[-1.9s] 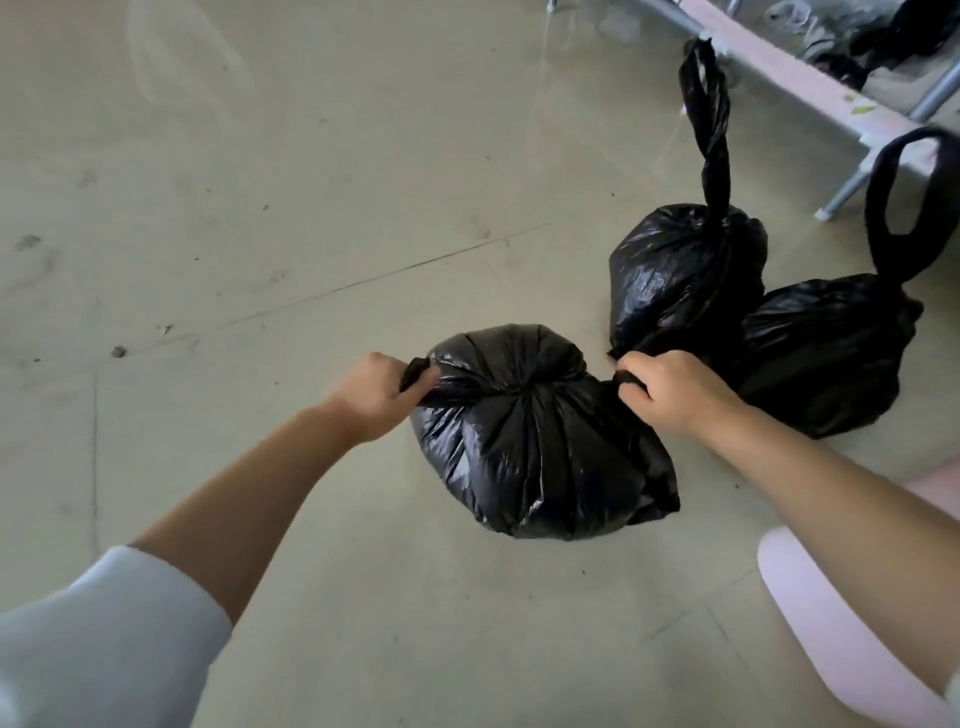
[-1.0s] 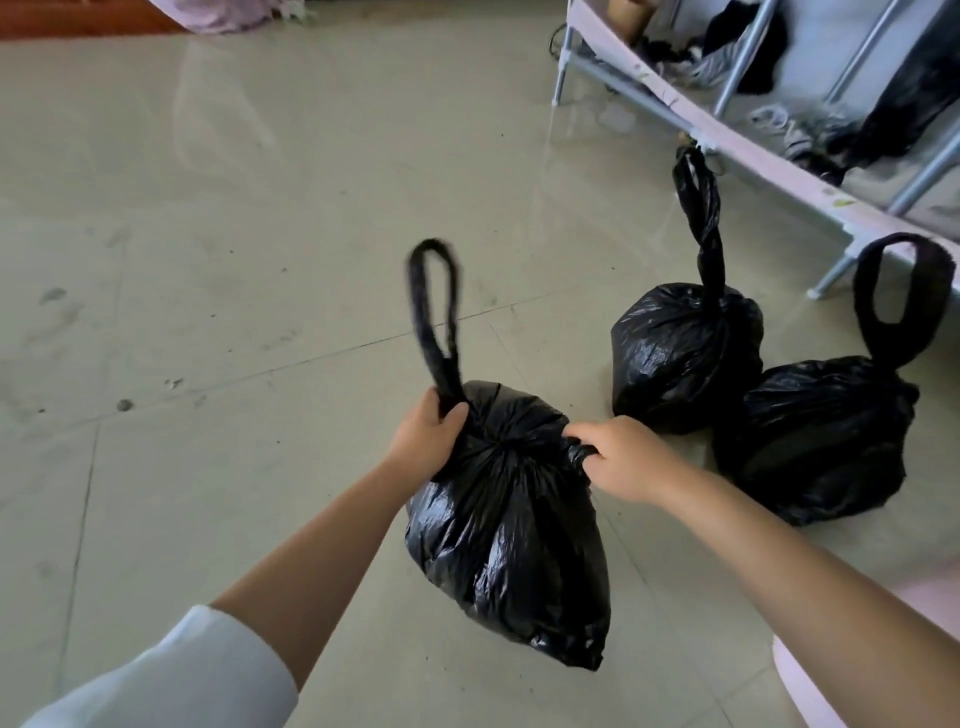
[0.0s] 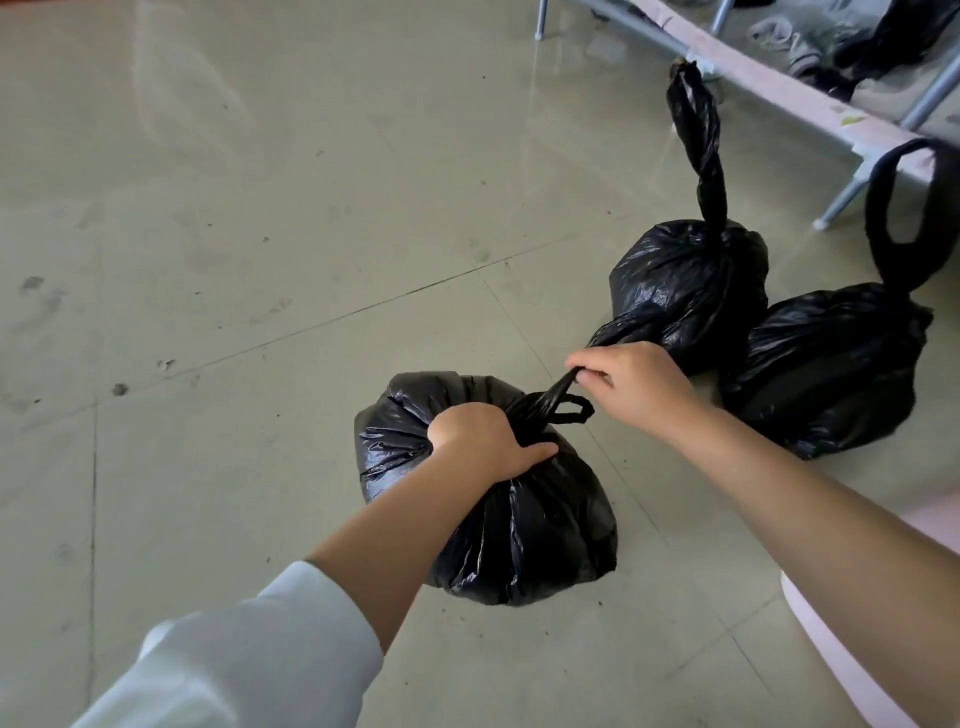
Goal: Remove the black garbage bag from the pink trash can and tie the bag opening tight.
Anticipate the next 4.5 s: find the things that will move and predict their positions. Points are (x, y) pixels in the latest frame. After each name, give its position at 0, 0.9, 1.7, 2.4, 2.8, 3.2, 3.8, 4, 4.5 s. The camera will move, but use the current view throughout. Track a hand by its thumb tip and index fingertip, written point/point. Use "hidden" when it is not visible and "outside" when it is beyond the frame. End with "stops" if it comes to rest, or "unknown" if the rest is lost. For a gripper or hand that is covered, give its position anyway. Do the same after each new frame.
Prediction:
black garbage bag: (492, 495) (572, 461) (565, 461) (566, 503) (564, 507) (563, 524) (557, 515) (557, 516) (560, 530)
left hand: (557, 442)/(486, 452) (507, 370)/(537, 382) (535, 449)/(518, 426) (500, 399)/(522, 390) (515, 403)/(528, 395) (518, 440)/(513, 421) (437, 328)/(441, 358) (395, 367)/(398, 382) (501, 340)/(495, 349)
right hand: (577, 365)/(564, 362) (521, 339)/(579, 354) (566, 448)/(517, 390) (547, 433)/(558, 429) (542, 445)/(549, 445) (549, 424)/(506, 402) (572, 418)/(555, 419) (584, 436)/(569, 438) (631, 425)/(615, 412)

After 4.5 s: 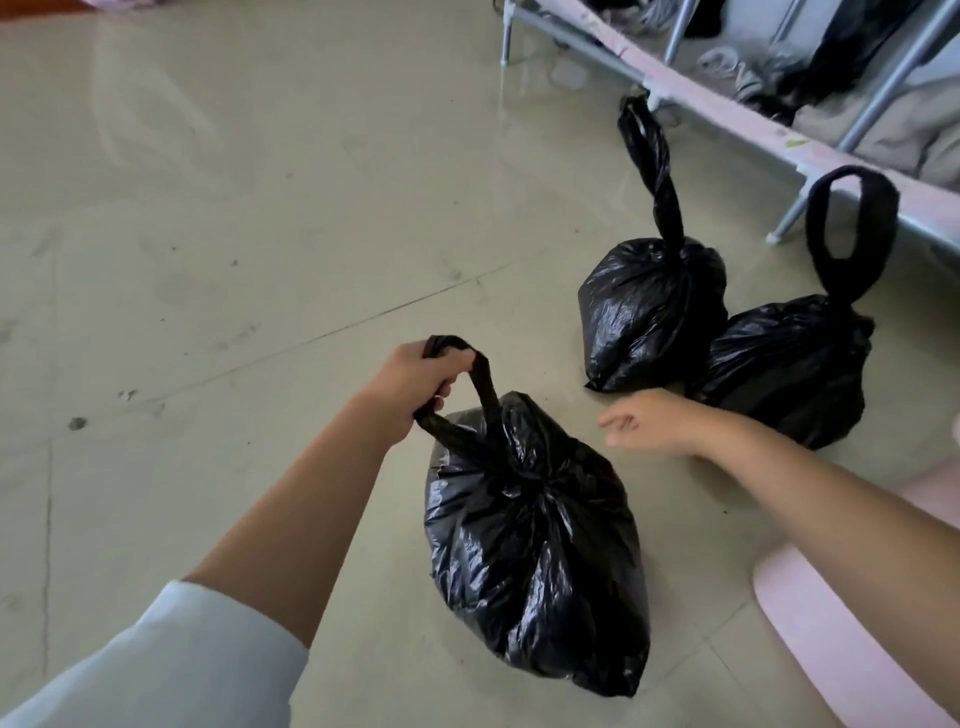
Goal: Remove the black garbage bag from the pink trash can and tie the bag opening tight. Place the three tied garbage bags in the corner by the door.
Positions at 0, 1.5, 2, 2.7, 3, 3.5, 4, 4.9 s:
black garbage bag: (537, 548) (578, 377) (576, 330) hidden hidden outside outside outside
black garbage bag: (651, 315) (629, 291) (635, 228) hidden hidden outside outside outside
black garbage bag: (783, 369) (715, 346) (760, 235) hidden hidden hidden outside outside
left hand: (473, 361)/(466, 370) (554, 200)/(552, 207) (573, 189)/(570, 178) unknown
right hand: (603, 438)/(588, 426) (597, 187)/(622, 188) (665, 144)/(667, 141) unknown

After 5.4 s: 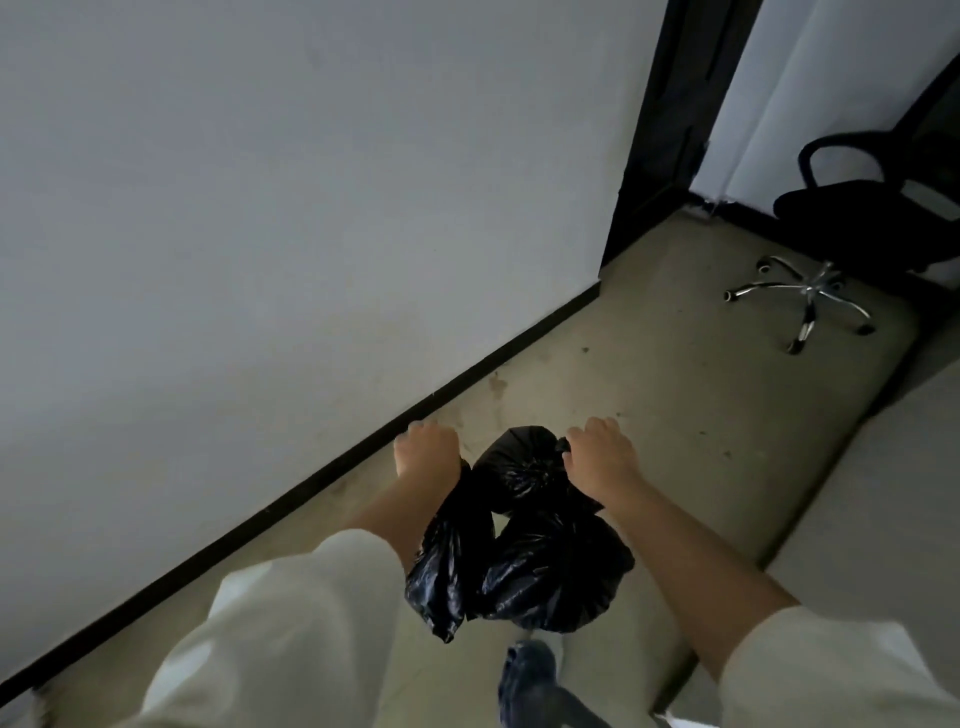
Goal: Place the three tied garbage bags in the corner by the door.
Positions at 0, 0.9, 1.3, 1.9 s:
black garbage bag: (449, 563) (566, 263) (585, 275) (576, 293)
black garbage bag: (523, 468) (607, 246) (600, 248) (585, 272)
black garbage bag: (557, 567) (623, 276) (621, 267) (610, 286)
left hand: (445, 454)/(442, 447) (579, 269)/(574, 275) (576, 274)/(571, 280) (580, 298)/(573, 302)
right hand: (565, 446)/(572, 439) (647, 254)/(650, 261) (628, 258)/(634, 247) (623, 277)/(619, 283)

